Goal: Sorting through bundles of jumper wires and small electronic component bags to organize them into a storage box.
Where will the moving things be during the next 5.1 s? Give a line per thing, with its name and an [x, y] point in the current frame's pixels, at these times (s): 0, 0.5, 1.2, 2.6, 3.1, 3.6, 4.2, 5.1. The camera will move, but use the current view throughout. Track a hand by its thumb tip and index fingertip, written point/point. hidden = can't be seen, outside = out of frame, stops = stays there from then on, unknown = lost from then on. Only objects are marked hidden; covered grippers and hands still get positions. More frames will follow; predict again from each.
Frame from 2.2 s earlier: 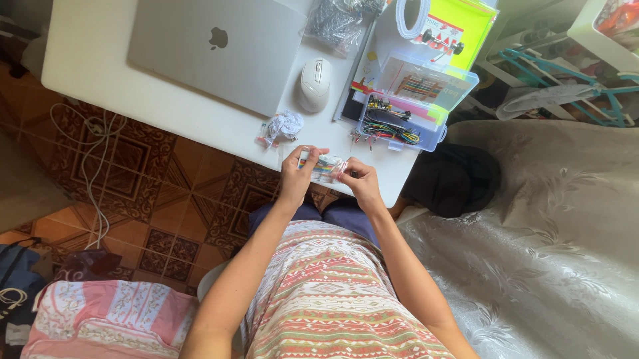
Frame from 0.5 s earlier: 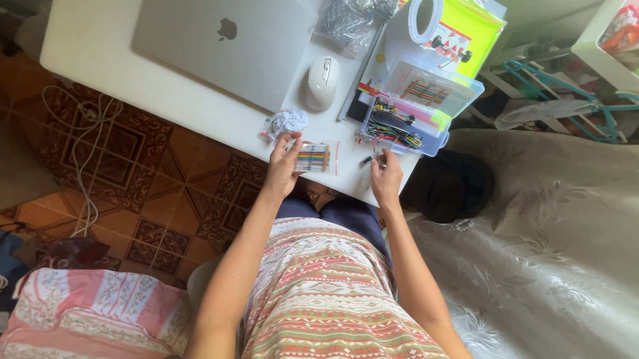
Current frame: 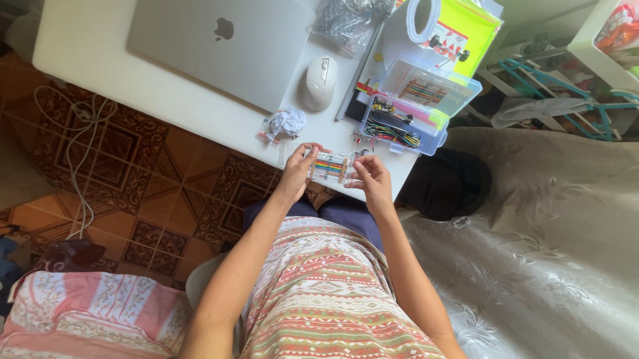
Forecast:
clear zip bag of colorful components: [330, 167] [334, 173] [324, 159] [269, 144] [261, 143] [251, 150] [267, 142] [320, 161]
coiled white USB cable: [287, 123] [287, 123] [287, 123] [288, 122] [333, 111] [330, 118] stops
tiny clear bag of dark parts: [267, 133] [267, 133] [267, 133] [267, 133] [267, 133] [272, 118] [269, 119] [361, 163]
left hand: [315, 149]/[321, 148] [314, 151]/[321, 150] [334, 170]/[324, 144] [284, 153]/[261, 137] [273, 150]/[252, 135] [266, 155]/[245, 140] [285, 150]/[257, 132] [337, 183]/[318, 141]
right hand: [357, 164]/[355, 162] [351, 180]/[351, 176] [375, 182]/[379, 174] [298, 135]/[298, 122] [305, 124]/[302, 117] [277, 137]/[281, 128] [294, 137]/[284, 118] [366, 167]/[358, 172]

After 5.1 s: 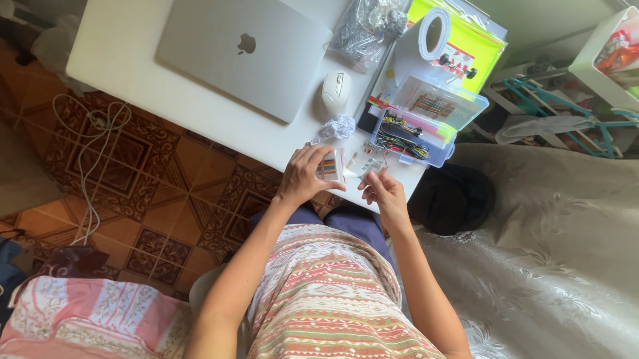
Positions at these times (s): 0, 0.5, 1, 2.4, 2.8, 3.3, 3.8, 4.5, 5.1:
clear zip bag of colorful components: [330, 167] [338, 174] [342, 183] [342, 190] [343, 190] [328, 180] [319, 173] [324, 171] [331, 175]
tiny clear bag of dark parts: [372, 168] [368, 177] [366, 190] hidden hidden hidden hidden hidden hidden
left hand: [346, 189]/[329, 148] [350, 198]/[336, 154] [348, 202]/[342, 165] [349, 202]/[342, 172] [337, 206]/[340, 171] [324, 192]/[323, 165] [322, 185]/[315, 155] [332, 186]/[321, 153] [338, 182]/[334, 156]
right hand: [374, 174]/[366, 179] [370, 180]/[364, 188] [363, 182]/[364, 175] [352, 184]/[353, 184] [364, 190]/[361, 183] [344, 178]/[343, 178] [356, 163]/[367, 141] [359, 165]/[354, 149] [357, 163]/[357, 154]

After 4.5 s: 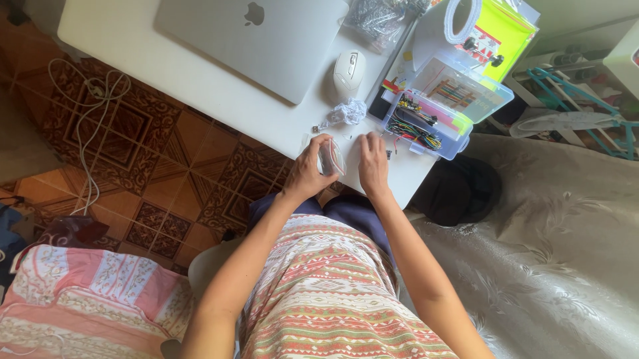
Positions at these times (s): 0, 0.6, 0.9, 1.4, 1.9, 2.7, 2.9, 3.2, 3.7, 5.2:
clear zip bag of colorful components: [330, 158] [339, 163] [346, 155] [354, 153] [363, 163] [335, 163] [351, 171] [362, 170] [363, 175] [311, 146]
small black electronic component: [386, 170] [386, 170] [386, 170] [386, 170] [386, 170] [386, 170] [386, 170] hidden hidden [366, 176]
left hand: [339, 174]/[329, 138] [345, 170]/[343, 143] [346, 173]/[344, 132] [349, 167]/[357, 124] [359, 170]/[359, 146] [342, 178]/[336, 142] [359, 180]/[356, 158] [369, 180]/[373, 153] [370, 183]/[374, 158] [328, 156]/[315, 131]
right hand: [367, 153]/[363, 135] [365, 150]/[366, 141] [366, 149]/[370, 142] [391, 141]/[397, 129] [405, 165]/[409, 156] [381, 162]/[383, 153] [382, 169]/[384, 158] [384, 176]/[386, 163] [371, 180]/[375, 168] [361, 185]/[366, 173]

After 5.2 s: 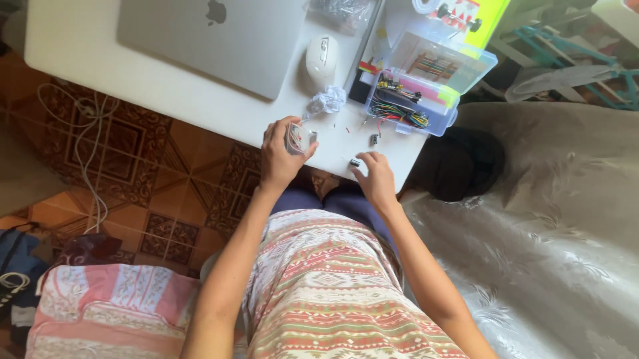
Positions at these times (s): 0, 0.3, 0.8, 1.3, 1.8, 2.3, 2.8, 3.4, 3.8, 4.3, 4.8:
clear zip bag of colorful components: [296, 139] [308, 146] [309, 145] [300, 142] [308, 147] [325, 155] [336, 164] [341, 168] [340, 170] [335, 169] [326, 160]
small black electronic component: [354, 163] [359, 153] hidden hidden hidden [365, 144] stops
left hand: [315, 147]/[297, 123] [328, 152]/[310, 127] [329, 153]/[311, 126] [321, 149]/[300, 122] [329, 151]/[311, 127] [329, 160]/[328, 135] [338, 168]/[342, 145] [342, 175]/[344, 148] [341, 180]/[347, 150] [338, 179]/[335, 148] [337, 167]/[324, 152]
right hand: [355, 172]/[358, 159] [355, 160]/[356, 146] [357, 135]/[354, 127] [356, 136]/[353, 125] [342, 137]/[346, 124] [334, 157]/[333, 135] [338, 167]/[325, 138] [337, 168]/[328, 141] [341, 170]/[327, 144] [334, 169]/[332, 140] [332, 160]/[339, 153]

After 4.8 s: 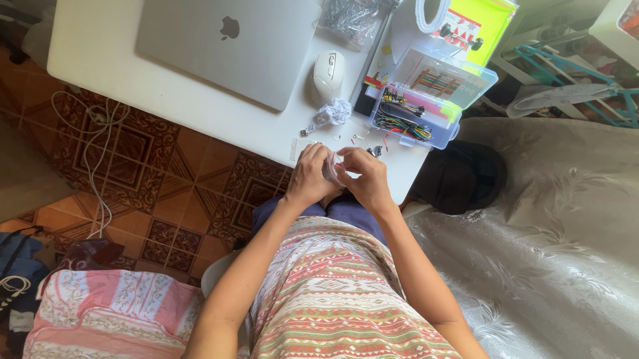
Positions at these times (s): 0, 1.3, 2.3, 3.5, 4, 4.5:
clear zip bag of colorful components: [332, 168] [308, 155] [309, 157] [331, 180] [337, 183] [349, 182]
left hand: [342, 174]/[329, 159] [327, 164]/[308, 138] [324, 168]/[311, 139] [338, 189]/[338, 153] [342, 193]/[346, 162] [348, 172]/[351, 167]
right hand: [338, 168]/[345, 160] [361, 150]/[365, 147] [332, 153]/[333, 151] [336, 185]/[334, 178] [352, 189]/[353, 180] [364, 177]/[364, 176]

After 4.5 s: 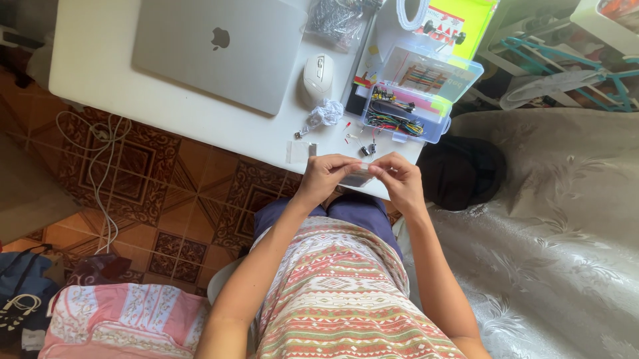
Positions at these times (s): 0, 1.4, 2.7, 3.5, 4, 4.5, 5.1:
clear zip bag of colorful components: [356, 176] [351, 146] [376, 135] [444, 160] [444, 164] [443, 166] [433, 164]
left hand: [355, 165]/[358, 160] [349, 129]/[345, 129] [372, 122]/[369, 122] [447, 143]/[444, 142] [438, 145]/[437, 144] [452, 150]/[449, 146] [430, 146]/[428, 145]
right hand: [371, 170]/[371, 169] [370, 149]/[369, 142] [442, 172]/[447, 173] [460, 143]/[454, 141] [458, 146]/[455, 144] [452, 150]/[452, 149] [449, 147]/[451, 149]

